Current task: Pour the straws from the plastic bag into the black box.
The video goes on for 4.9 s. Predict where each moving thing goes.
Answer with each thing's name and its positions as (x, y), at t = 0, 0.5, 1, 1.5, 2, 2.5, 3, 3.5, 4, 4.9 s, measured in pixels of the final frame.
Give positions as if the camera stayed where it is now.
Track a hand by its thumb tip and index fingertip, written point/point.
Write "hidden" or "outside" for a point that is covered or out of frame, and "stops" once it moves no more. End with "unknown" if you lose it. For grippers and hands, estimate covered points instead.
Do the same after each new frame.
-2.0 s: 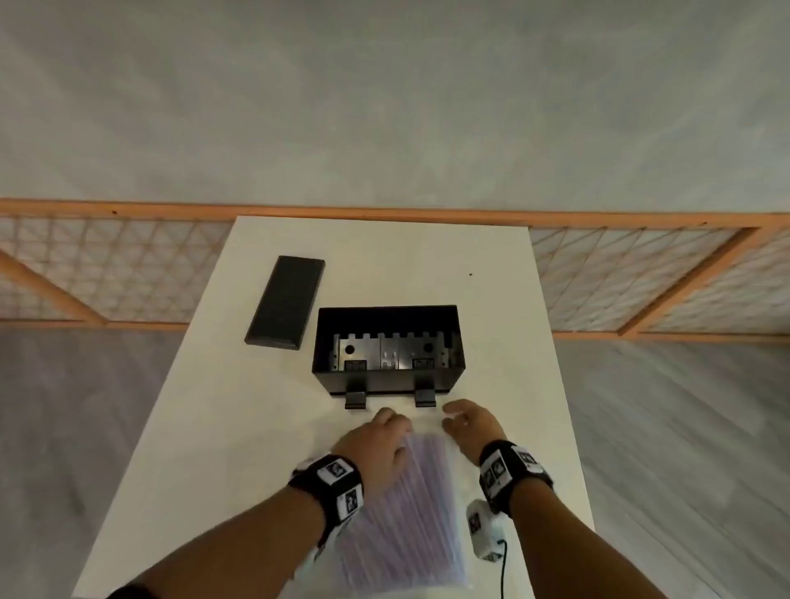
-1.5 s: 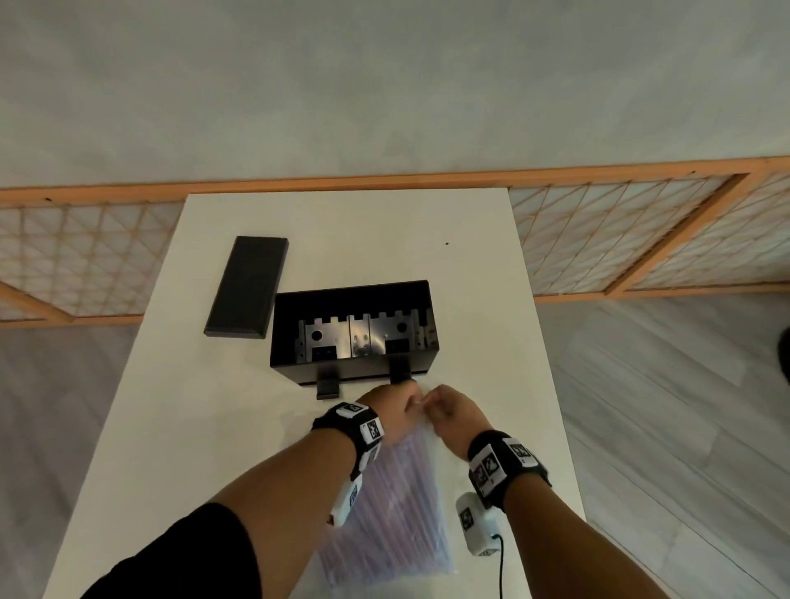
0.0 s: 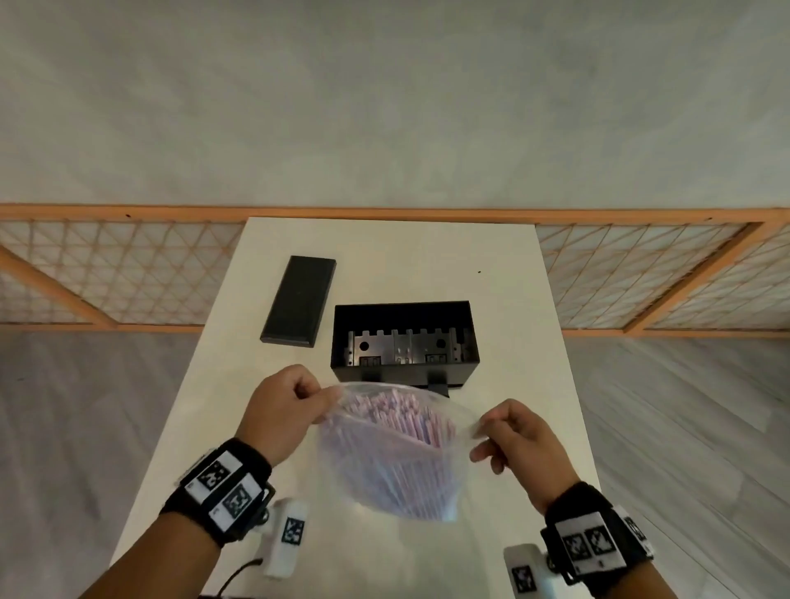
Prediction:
clear plastic bag: (395, 451) (383, 450) (374, 485) (336, 504) (335, 517) (334, 512) (349, 493) (329, 480) (363, 376) (389, 288)
large bundle of striped straws: (397, 452) (386, 445) (379, 480) (344, 492) (347, 507) (354, 489) (364, 459) (361, 430) (376, 375) (399, 304)
left hand: (337, 390)/(314, 402) (299, 451)/(290, 429) (326, 457)/(334, 477) (284, 458)/(297, 490) (295, 469)/(316, 488) (285, 467)/(314, 463) (314, 485)/(338, 465) (317, 459)/(310, 390) (343, 325)/(317, 299) (348, 254)/(374, 311)
right hand: (489, 428)/(487, 432) (482, 461)/(454, 452) (461, 493)/(438, 418) (442, 507)/(401, 507) (388, 505)/(383, 469) (376, 564)/(375, 471) (352, 502)/(365, 462) (344, 428)/(338, 418) (384, 346)/(377, 351) (427, 276)/(402, 323)

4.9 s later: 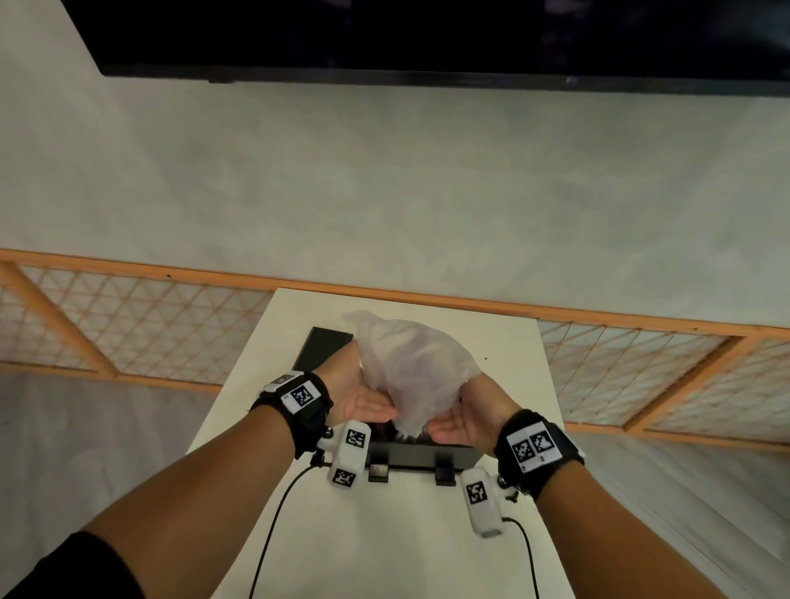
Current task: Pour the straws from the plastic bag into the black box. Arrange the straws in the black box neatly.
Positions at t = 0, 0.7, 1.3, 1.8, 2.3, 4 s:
clear plastic bag: (413, 368) (410, 338) (402, 339) (402, 334) (401, 277) hidden
large bundle of striped straws: (416, 383) (412, 403) (407, 403) (389, 399) stops
left hand: (382, 336)/(397, 387) (415, 373)/(405, 376) (371, 350)/(375, 363) (378, 357)/(377, 339) (362, 290)/(359, 278) (352, 402)/(346, 414)
right hand: (448, 361)/(421, 401) (418, 380)/(423, 391) (432, 371)/(443, 388) (436, 367)/(453, 378) (444, 322)/(456, 348) (503, 410)/(501, 408)

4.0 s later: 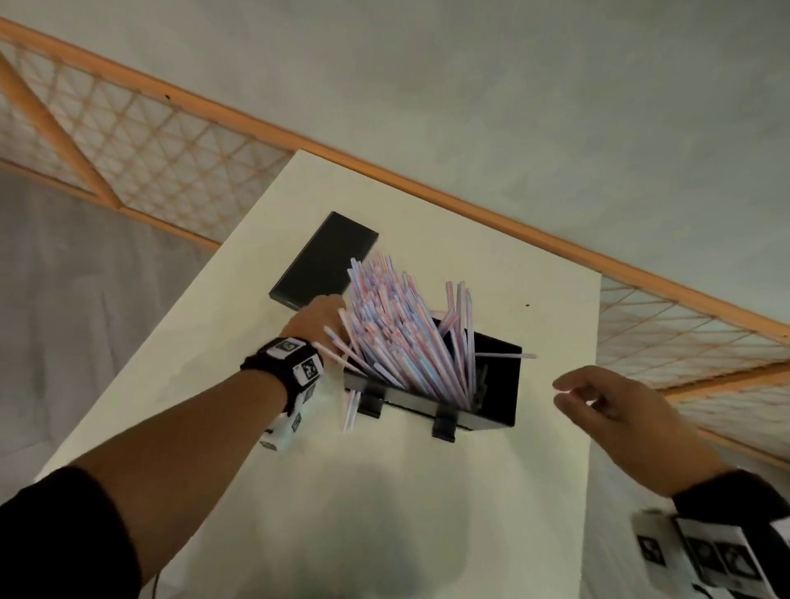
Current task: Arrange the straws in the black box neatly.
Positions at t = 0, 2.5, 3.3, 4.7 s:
left hand: (357, 323)/(346, 334) (364, 299)/(356, 292) (472, 401)/(479, 391) (399, 375)/(384, 364)
right hand: (558, 403)/(555, 398) (513, 396)/(497, 364) (458, 349)/(457, 353) (401, 423)/(412, 395)

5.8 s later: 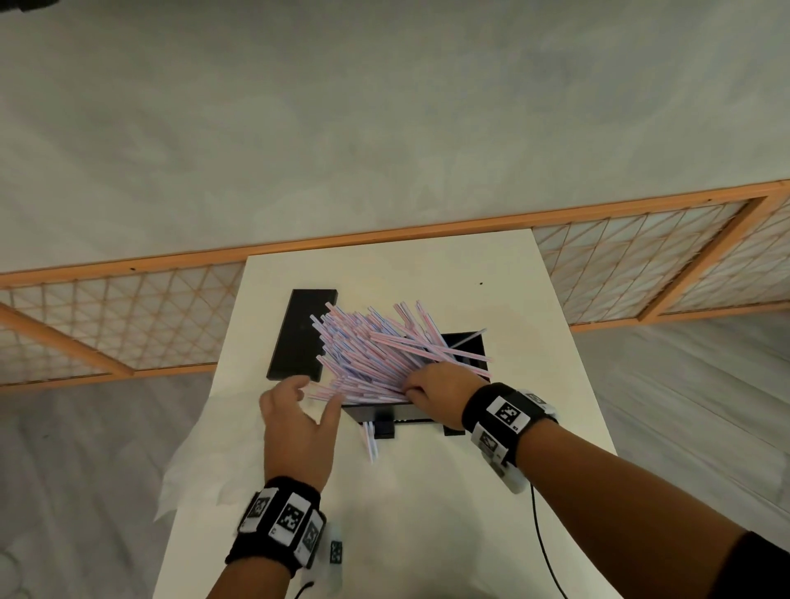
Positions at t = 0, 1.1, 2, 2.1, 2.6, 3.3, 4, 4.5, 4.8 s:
left hand: (339, 396)/(313, 378) (274, 345)/(276, 353) (266, 334)/(274, 343) (284, 344)/(293, 355) (312, 369)/(311, 370) (332, 363)/(318, 375) (326, 365)/(304, 361) (390, 398)/(338, 341) (389, 401)/(331, 345)
right hand: (410, 387)/(411, 398) (401, 402)/(399, 393) (400, 410)/(415, 355) (404, 402)/(419, 350) (418, 429)/(419, 418) (447, 564)/(445, 552) (406, 385)/(417, 381) (390, 434)/(401, 405) (395, 416)/(394, 387)

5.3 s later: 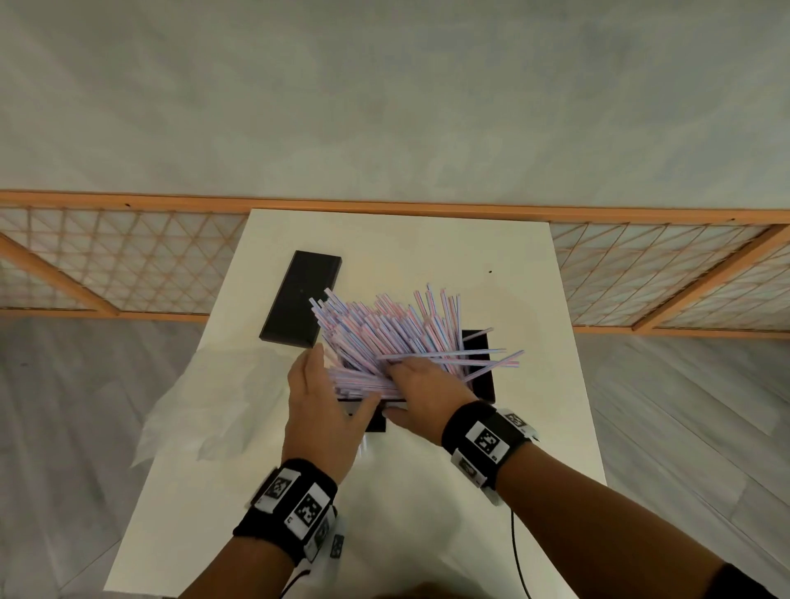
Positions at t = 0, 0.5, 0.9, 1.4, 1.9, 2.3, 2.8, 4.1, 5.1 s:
large bundle of striped straws: (389, 343) (388, 345) (395, 349) (393, 343) (399, 337) (395, 344) (394, 342) (389, 360) (389, 360)
few striped straws: (362, 442) (362, 442) (362, 442) (362, 442) (362, 442) (362, 442) (362, 442) (362, 442) (334, 500)
left hand: (378, 397)/(322, 344) (360, 392)/(356, 377) (366, 388)/(358, 367) (374, 389)/(370, 376) (382, 395)/(367, 366) (374, 411)/(378, 393) (369, 405)/(375, 400) (332, 441)/(316, 444) (330, 497)/(324, 522)
right hand: (384, 403)/(385, 370) (438, 374)/(439, 375) (493, 345)/(502, 345) (449, 327)/(444, 339) (375, 383)/(373, 373) (394, 425)/(413, 402) (397, 437)/(411, 403) (413, 426)/(412, 415) (434, 432)/(416, 425)

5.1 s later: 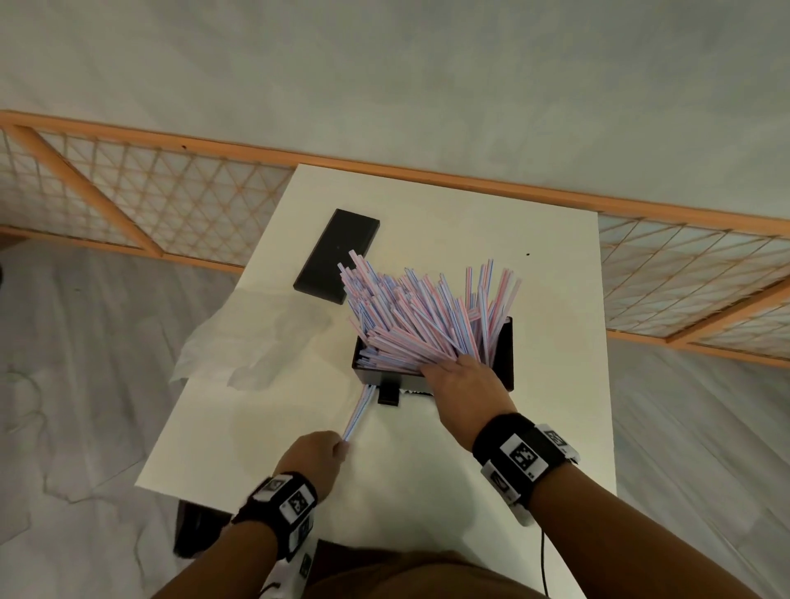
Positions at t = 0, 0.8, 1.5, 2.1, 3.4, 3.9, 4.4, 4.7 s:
few striped straws: (359, 414) (431, 342) hidden hidden hidden hidden hidden hidden
left hand: (343, 440)/(334, 461) (362, 350)/(392, 337) (385, 363)/(386, 359) (385, 369)/(383, 360) (365, 380)/(387, 369) stops
right hand: (451, 393)/(434, 384) (517, 355)/(508, 356) (414, 400)/(425, 377) (407, 401)/(417, 376) (457, 360)/(460, 362) (485, 323)/(505, 335) (516, 268)/(519, 287) (403, 327)/(411, 332)

